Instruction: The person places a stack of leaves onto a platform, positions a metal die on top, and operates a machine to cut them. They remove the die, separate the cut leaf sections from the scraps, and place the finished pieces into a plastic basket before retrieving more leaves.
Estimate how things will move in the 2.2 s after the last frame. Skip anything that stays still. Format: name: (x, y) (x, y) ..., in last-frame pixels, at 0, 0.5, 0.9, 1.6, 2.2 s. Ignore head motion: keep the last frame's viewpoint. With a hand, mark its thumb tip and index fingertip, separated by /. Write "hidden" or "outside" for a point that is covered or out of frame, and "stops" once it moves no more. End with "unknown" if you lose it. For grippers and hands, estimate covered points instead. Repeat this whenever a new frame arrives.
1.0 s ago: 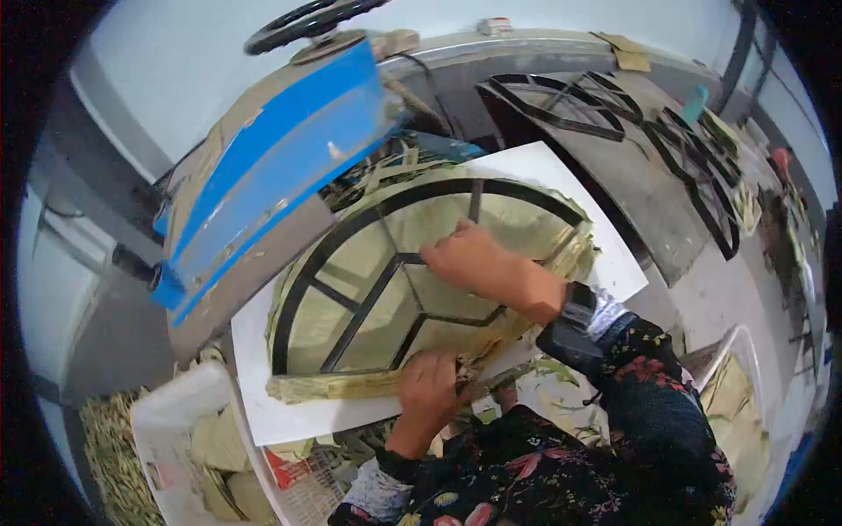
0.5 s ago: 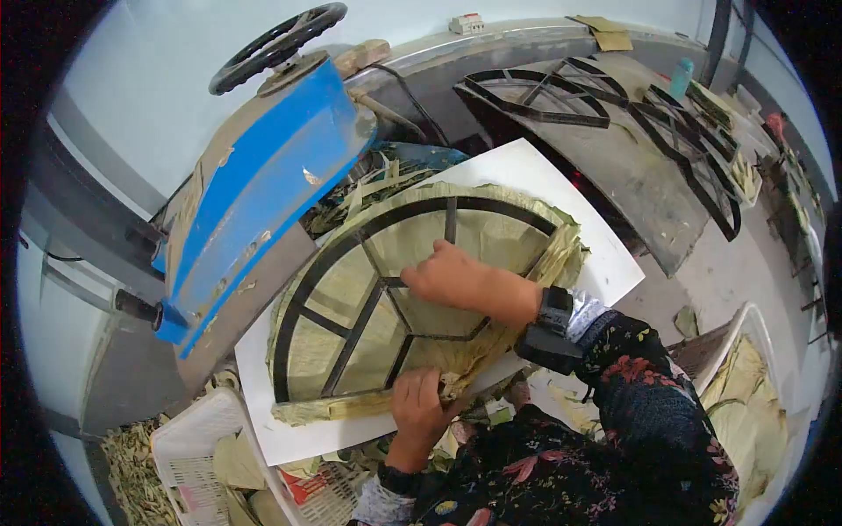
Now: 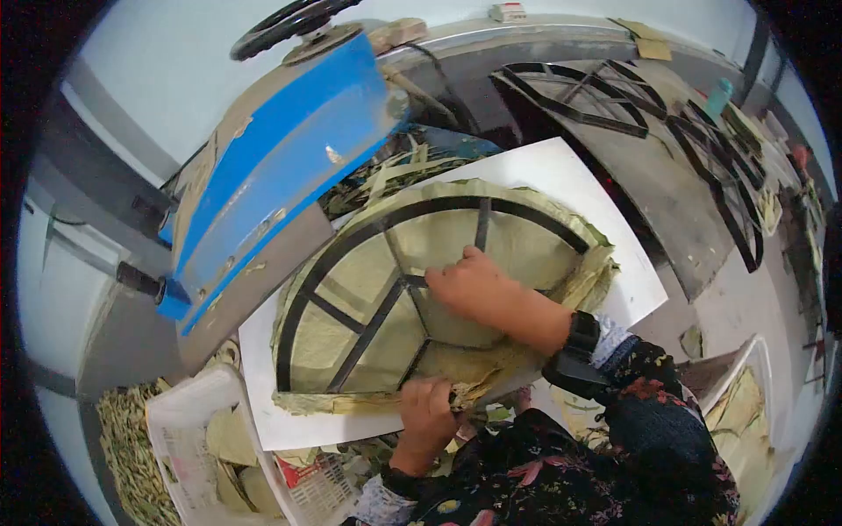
black semicircular metal cutting die: (417, 285) (406, 290) (379, 325) (379, 333) (372, 333)
stack of pale green leaves: (429, 317) (400, 333) (380, 363) (380, 370) (374, 369)
left hand: (468, 402)/(449, 381) (472, 409)/(443, 377) (449, 454)/(444, 438) (427, 434)/(434, 421) (408, 401)/(433, 401)
right hand: (447, 292)/(444, 284) (441, 298)/(435, 278) (432, 417)/(427, 393) (427, 395)/(430, 381) (408, 386)/(425, 377)

